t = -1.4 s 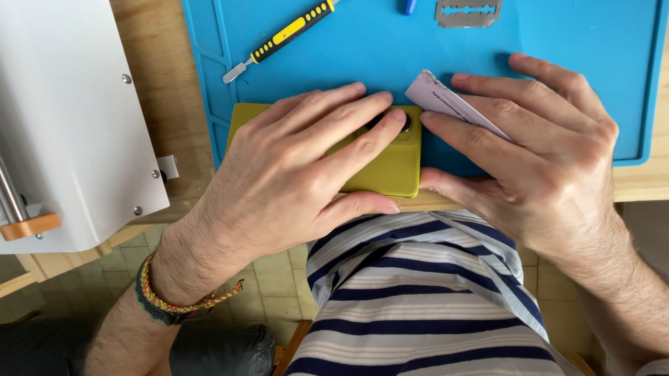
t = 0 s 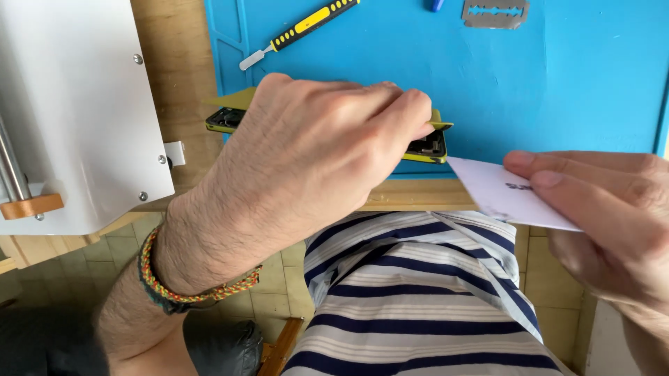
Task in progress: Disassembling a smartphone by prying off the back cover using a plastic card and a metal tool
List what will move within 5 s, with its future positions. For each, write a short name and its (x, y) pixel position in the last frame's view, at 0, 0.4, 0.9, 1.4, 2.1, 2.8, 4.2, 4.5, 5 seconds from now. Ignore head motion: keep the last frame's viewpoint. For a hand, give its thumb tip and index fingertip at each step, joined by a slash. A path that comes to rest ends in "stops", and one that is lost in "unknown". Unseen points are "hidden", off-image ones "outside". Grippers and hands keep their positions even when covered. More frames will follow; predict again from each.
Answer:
white plastic disassembly card: (514, 194) (475, 159) (454, 158) (494, 150) (466, 158) (495, 146) (509, 140) (511, 153) (461, 161)
left hand: (430, 120)/(382, 137) (390, 110)/(384, 149) (386, 103)/(385, 141) (386, 105)/(384, 131) (387, 108)/(392, 136) (389, 104)/(393, 133) (371, 115)/(391, 127) (376, 113)/(394, 119) (378, 111)/(396, 127)
right hand: (565, 193)/(538, 172) (495, 134)/(464, 136) (448, 142)/(454, 135) (526, 129)/(496, 131) (450, 150)/(449, 133) (535, 136)/(488, 116) (511, 125)/(492, 111) (506, 130)/(511, 84) (434, 148)/(456, 130)

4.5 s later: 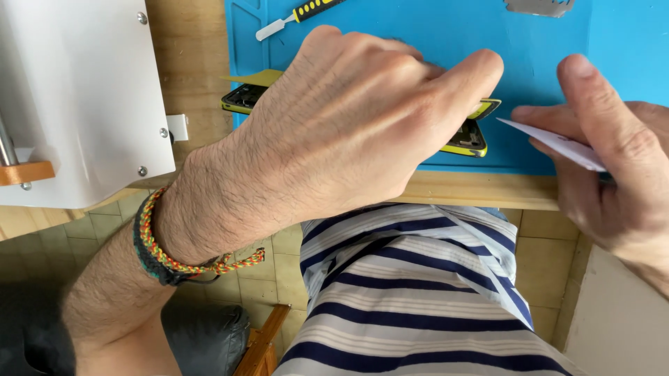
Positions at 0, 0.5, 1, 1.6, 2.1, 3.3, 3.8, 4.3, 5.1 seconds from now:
white plastic disassembly card: (554, 145) (499, 151) (498, 148) (503, 156) (650, 127) (444, 18) (226, 50) (249, 72) outside
left hand: (417, 90)/(441, 97) (420, 88)/(443, 106) (423, 89)/(443, 104) (405, 101)/(440, 117) (467, 134)/(462, 136) (368, 122)/(364, 76) (211, 87)/(212, 140) (235, 100)/(214, 149) (655, 191)/(568, 189)
right hand: (547, 121)/(569, 68) (472, 135)/(496, 117) (501, 130)/(502, 118) (495, 139)/(517, 134) (633, 123)/(637, 82) (442, 59)/(455, 29) unknown

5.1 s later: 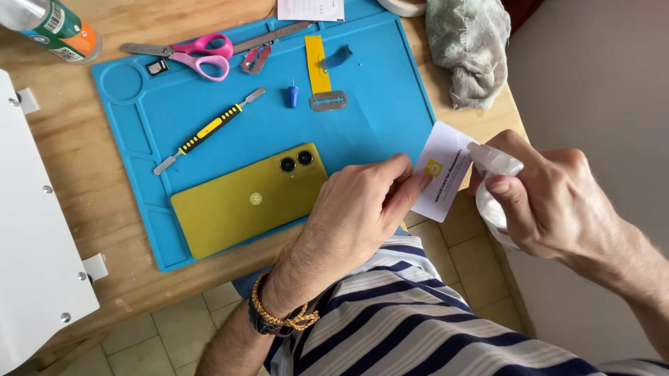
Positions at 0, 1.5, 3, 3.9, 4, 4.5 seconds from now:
yellow smartphone: (253, 200) (253, 200) (256, 177) (246, 186) stops
white plastic disassembly card: (443, 170) (222, 183) (420, 129) (342, 166) (341, 168) (350, 171)
left hand: (421, 180)/(388, 197) (201, 195)/(205, 239) (296, 163)/(278, 167) (261, 164)/(275, 169) (253, 167)/(271, 181) (301, 162)/(279, 173)
right hand: (492, 183)/(474, 168) (298, 82)/(308, 87) (403, 132)/(419, 107) (339, 155)/(344, 157) (347, 156)/(345, 157) (348, 172)/(338, 159)

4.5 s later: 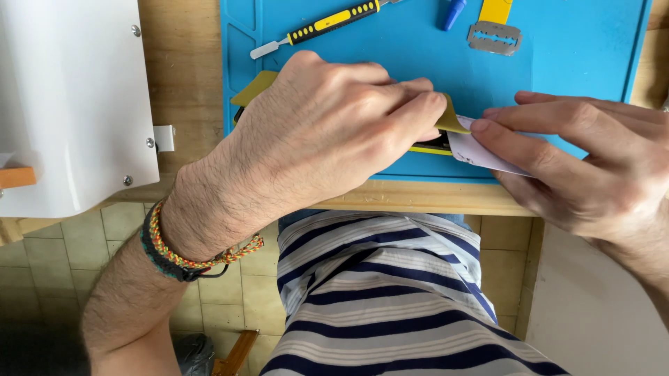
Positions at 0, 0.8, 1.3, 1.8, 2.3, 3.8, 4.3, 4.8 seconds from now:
yellow smartphone: (350, 115) (348, 125) (343, 132) (344, 122) (347, 111) (342, 101) (341, 103) (353, 93)
white plastic disassembly card: (487, 149) (461, 175) (467, 158) (474, 144) (482, 141) hidden hidden (476, 143)
left hand: (433, 112)/(402, 115) (412, 149)/(413, 134) (408, 112)/(383, 146) (379, 88)/(388, 123) (401, 83)/(389, 114) (421, 92)/(411, 100) (415, 95)/(405, 105) (421, 89)/(409, 104)
right hand: (482, 149)/(479, 127) (469, 150)/(459, 145) (476, 134)/(461, 126) (475, 125)/(456, 116) (477, 160)/(457, 116) unknown

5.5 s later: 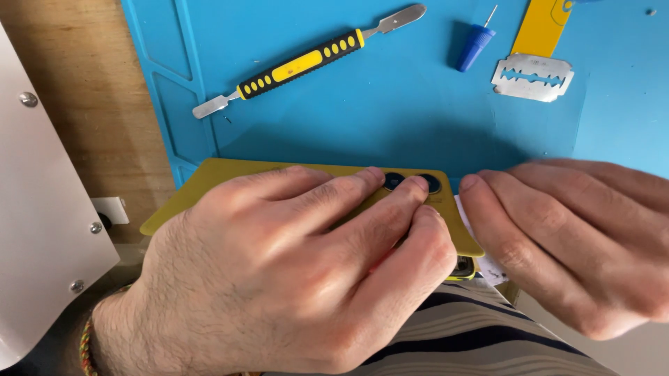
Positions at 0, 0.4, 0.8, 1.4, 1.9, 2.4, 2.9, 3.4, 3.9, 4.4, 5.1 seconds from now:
yellow smartphone: (319, 211) (322, 218) (325, 216) (329, 217) (326, 215) (331, 218) (326, 221) (331, 222) (332, 221) (322, 232) (325, 226)
white plastic disassembly card: (483, 245) (496, 237) (499, 235) (521, 277) (493, 245) (486, 237) (478, 224) (553, 247) (495, 268) (485, 241) (590, 193)
left hand: (434, 204)/(408, 226) (428, 220)/(413, 226) (432, 214)/(412, 227) (426, 202)/(399, 228) (436, 205)/(393, 248) (442, 206)/(401, 245) (446, 236)/(415, 240) (448, 211)/(397, 252) (444, 219)/(395, 264) (426, 285)/(417, 264) (393, 309)/(373, 218)
right hand: (489, 233)/(474, 187) (482, 215)/(467, 186) (485, 215)/(472, 181) (499, 258)/(483, 213) (477, 209)/(481, 187) (477, 200)/(482, 185) (484, 188)/(491, 173) (543, 248)/(522, 185) (479, 228)/(475, 198) (494, 203)/(488, 177) (566, 156)/(564, 134)

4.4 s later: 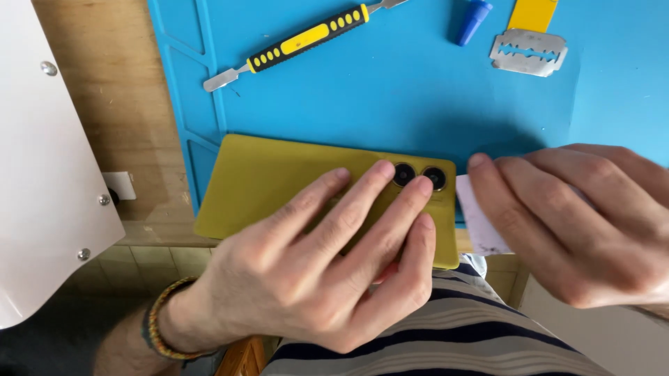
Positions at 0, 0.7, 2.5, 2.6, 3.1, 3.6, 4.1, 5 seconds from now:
yellow smartphone: (329, 200) (330, 200) (322, 199) (325, 199) (377, 165) (325, 90) (319, 126) (335, 112)
white plastic disassembly card: (483, 217) (583, 176) hidden (587, 169) (609, 170) (620, 185) (621, 185) (633, 179)
left hand: (427, 248)/(418, 231) (395, 280)/(376, 191) (376, 245)/(378, 248) (393, 265)/(364, 189) unknown
right hand: (491, 181)/(485, 157) (559, 142)/(557, 119) unknown

